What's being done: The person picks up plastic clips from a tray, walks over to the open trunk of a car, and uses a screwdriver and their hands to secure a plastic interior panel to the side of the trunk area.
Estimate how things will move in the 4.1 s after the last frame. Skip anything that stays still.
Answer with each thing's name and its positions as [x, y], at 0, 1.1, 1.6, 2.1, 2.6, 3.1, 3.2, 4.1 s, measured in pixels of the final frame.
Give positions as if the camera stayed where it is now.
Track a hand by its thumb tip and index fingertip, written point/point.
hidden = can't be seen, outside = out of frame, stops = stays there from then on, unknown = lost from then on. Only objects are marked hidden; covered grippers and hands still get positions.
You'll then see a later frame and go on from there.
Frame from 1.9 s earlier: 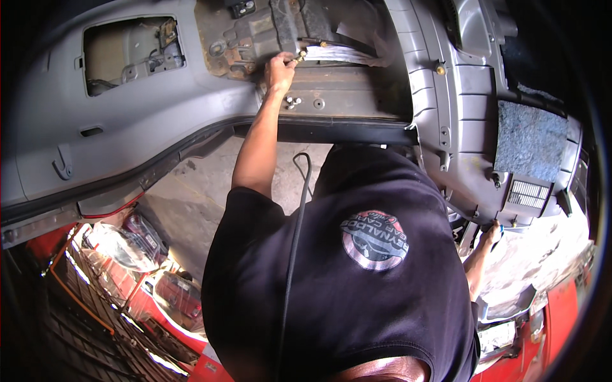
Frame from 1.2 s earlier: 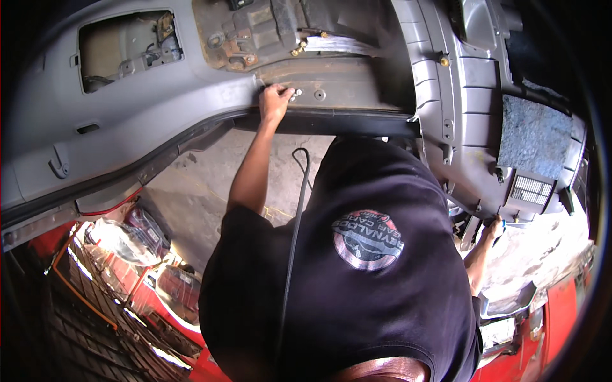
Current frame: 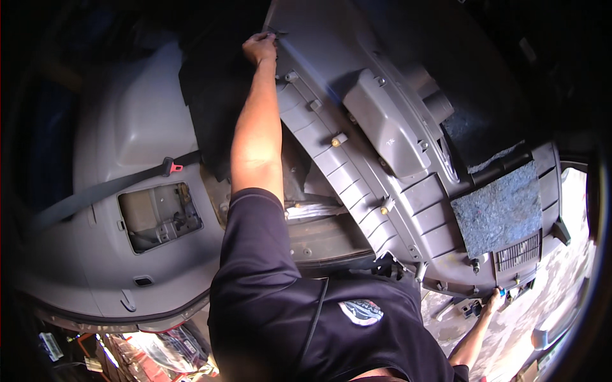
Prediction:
large gray plastic trim panel: [416, 167] [416, 164] [423, 164] [420, 164] [416, 164] [418, 164] [420, 164] [416, 146]
left hand: [273, 35]/[271, 34] [274, 29]/[263, 31] [279, 31]/[266, 25] [278, 32]/[266, 24] [274, 32]/[274, 34] [265, 33]/[271, 37] [262, 31]/[270, 39] [317, 164]/[305, 156]

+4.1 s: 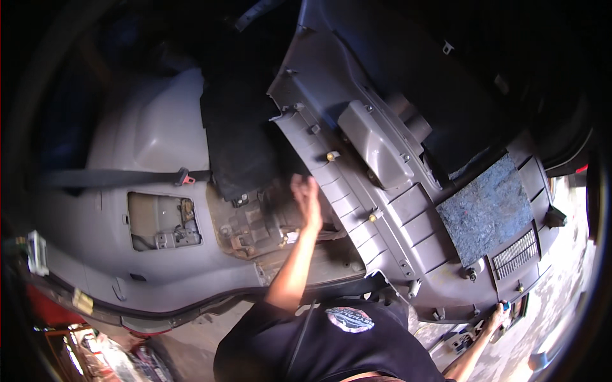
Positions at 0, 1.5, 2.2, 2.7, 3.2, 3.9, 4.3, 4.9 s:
large gray plastic trim panel: [406, 174] [387, 179] [375, 159] stops
blue and black handled screwdriver: [505, 308] [480, 246] [418, 290] [347, 273] [350, 277] [354, 284] stops
small white plastic clip: [284, 276] [284, 276] [296, 282] [302, 293] [368, 295] [433, 269] hidden hidden
small white plastic clip: hidden hidden hidden [301, 299] [378, 299] [447, 270] [527, 184] hidden
left hand: [315, 180]/[305, 177] [271, 261]/[275, 253] [301, 288]/[301, 281] [299, 292]/[303, 286] [366, 294]/[375, 289] [435, 272]/[439, 269] [436, 282]/[440, 279] [393, 276]/[403, 286]
right hand: [501, 305]/[502, 302] [464, 250]/[463, 253] [410, 299]/[413, 289] [353, 283]/[350, 273] [375, 308]/[374, 298] [448, 281]/[449, 273] [530, 187]/[526, 179] [535, 128]/[529, 120]

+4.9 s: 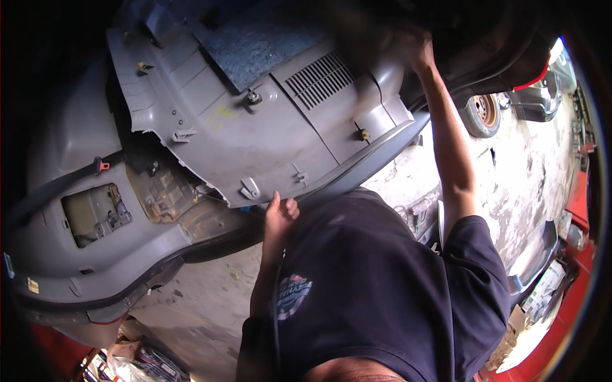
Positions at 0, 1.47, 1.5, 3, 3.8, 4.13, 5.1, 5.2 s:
large gray plastic trim panel: [229, 95] [229, 95] [229, 95] [229, 95] [243, 120] [238, 120] stops
left hand: [274, 192]/[286, 201] [280, 208]/[291, 203] [278, 209]/[288, 202] [286, 191]/[286, 187] [295, 179]/[291, 174] [295, 179]/[291, 173] [299, 178]/[291, 180] [294, 178]/[287, 179]
right hand: [399, 30]/[391, 23] [401, 42]/[399, 26] [388, 63]/[384, 45] [318, 200]/[317, 190] [324, 175]/[318, 181] [324, 176]/[316, 182] stops

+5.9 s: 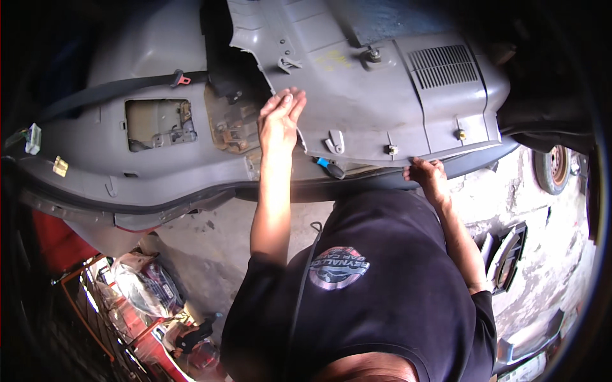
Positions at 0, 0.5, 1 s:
left hand: [286, 99]/[287, 92] [272, 70]/[272, 66] [280, 60]/[278, 62]

